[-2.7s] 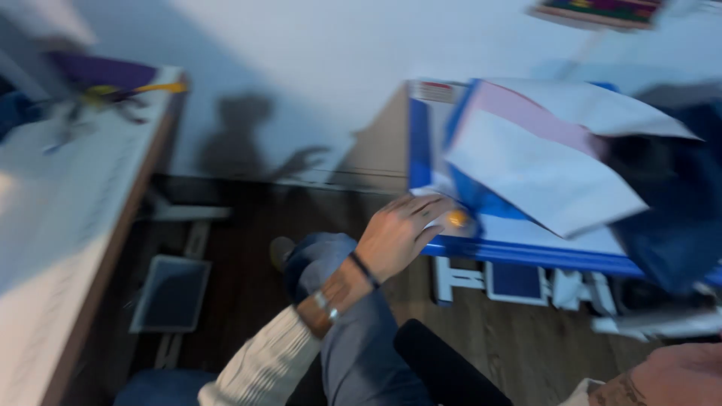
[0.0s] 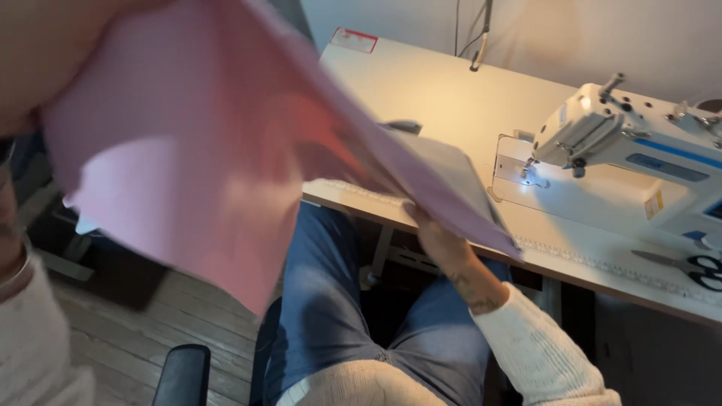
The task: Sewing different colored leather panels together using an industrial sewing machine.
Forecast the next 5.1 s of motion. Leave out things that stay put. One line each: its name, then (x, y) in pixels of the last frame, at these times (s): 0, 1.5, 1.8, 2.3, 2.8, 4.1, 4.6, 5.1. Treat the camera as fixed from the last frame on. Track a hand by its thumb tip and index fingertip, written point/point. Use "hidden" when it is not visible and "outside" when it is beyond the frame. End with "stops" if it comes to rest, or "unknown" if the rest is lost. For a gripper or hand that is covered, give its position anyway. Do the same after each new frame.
pink, white and black leather bag: (259, 147) (388, 387) (438, 354) (347, 282) (345, 325) (408, 353) (377, 323) (384, 323)
right hand: (406, 224)/(402, 173) (479, 375)/(422, 279) (459, 257)/(461, 257) (479, 215)/(477, 222) (501, 270)/(510, 266) (411, 296)/(416, 289) (397, 294)/(377, 257) (399, 295)/(395, 280)

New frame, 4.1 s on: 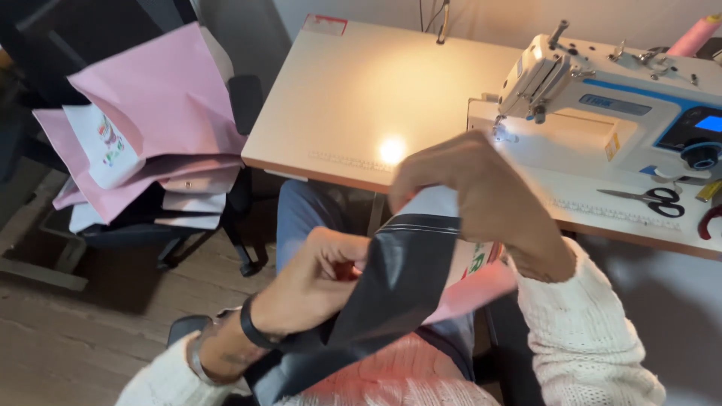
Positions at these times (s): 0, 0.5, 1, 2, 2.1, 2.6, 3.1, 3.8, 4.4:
pink, white and black leather bag: (406, 276) (376, 260) (382, 268) (358, 268) (361, 261) (373, 249) (301, 237) (372, 192) (407, 205)
left hand: (381, 286)/(402, 269) (367, 274)/(328, 202) (359, 258)/(345, 233) (335, 259)/(336, 245) (331, 262)/(336, 236) (341, 277)/(351, 234) (254, 271)/(249, 243) (260, 281)/(252, 251) (298, 291)/(295, 274)
right hand: (404, 226)/(408, 215) (391, 234)/(370, 201) (393, 242)/(387, 229) (405, 238)/(402, 223) (411, 217)/(407, 216) (374, 190)/(365, 180) (419, 180)/(391, 202) (469, 125)/(472, 135) (499, 144)/(504, 149)

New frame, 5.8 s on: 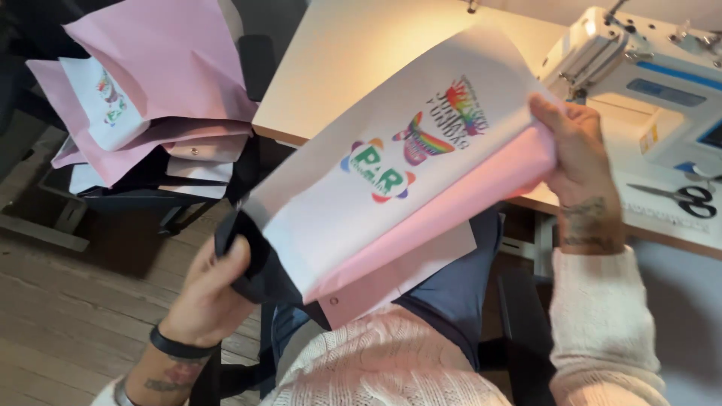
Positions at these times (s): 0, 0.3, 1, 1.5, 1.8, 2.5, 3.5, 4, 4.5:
pink, white and black leather bag: (400, 192) (430, 186) (482, 176) (469, 173) (435, 197) (405, 215) (335, 235) (362, 274) (358, 268)
left hand: (243, 247)/(260, 230) (290, 190)/(263, 147) (326, 210)/(322, 200) (313, 253)/(318, 227) (294, 252)/(293, 227) (294, 300)/(304, 230) (295, 299)/(281, 236) (314, 328)/(310, 275) (349, 355)/(356, 224)

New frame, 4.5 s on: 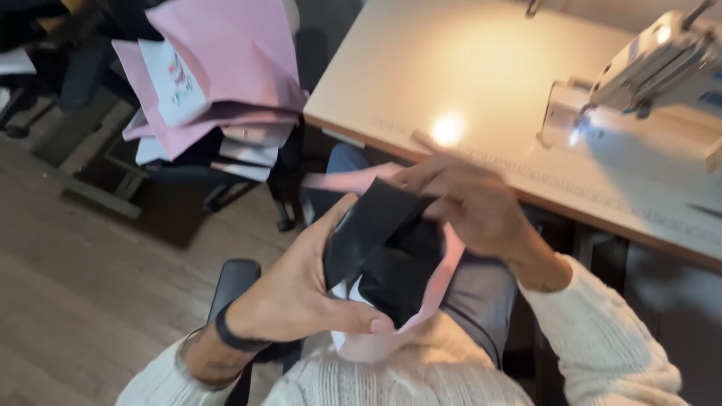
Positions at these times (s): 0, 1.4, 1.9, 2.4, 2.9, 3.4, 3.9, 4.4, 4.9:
pink, white and black leather bag: (395, 259) (406, 252) (409, 251) (436, 226) (429, 246) (430, 266) (409, 254) (419, 256) (420, 262)
left hand: (382, 338)/(397, 217) (416, 285)/(409, 227) (435, 282)/(428, 212) (427, 288)/(417, 213) (431, 282)/(400, 232) (407, 299)/(398, 235) (369, 284)/(369, 202) (399, 294)/(381, 235) (396, 305)/(388, 218)
right hand: (419, 225)/(417, 211) (458, 258)/(457, 261) (458, 249)/(433, 183) (441, 221)/(450, 195) (439, 206)/(450, 190) (424, 224)/(442, 205) (412, 201)/(420, 192) (433, 206)/(432, 198) (428, 194)/(429, 188)

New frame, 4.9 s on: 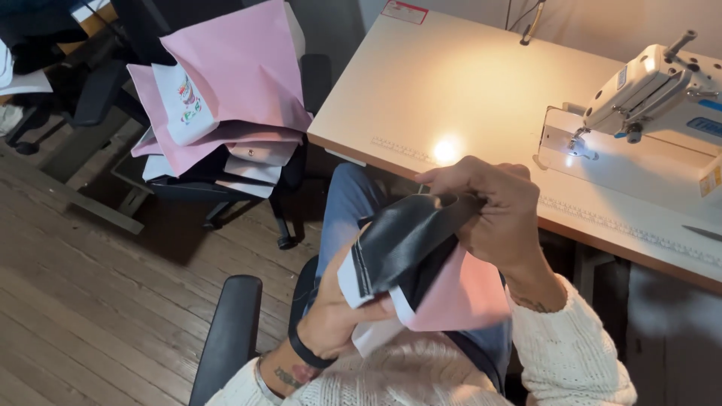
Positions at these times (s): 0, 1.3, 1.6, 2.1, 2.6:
pink, white and black leather bag: (417, 271) (433, 245) (465, 258) (427, 181) (339, 285)
left hand: (394, 313)/(387, 229) (444, 57)/(439, 54) (449, 155)/(513, 84) (284, 18)/outside (211, 307)/(208, 300)
right hand: (426, 206)/(427, 200) (541, 214)/(533, 206) (531, 238)/(516, 222) (584, 219)/(566, 136) (445, 289)/(452, 238)

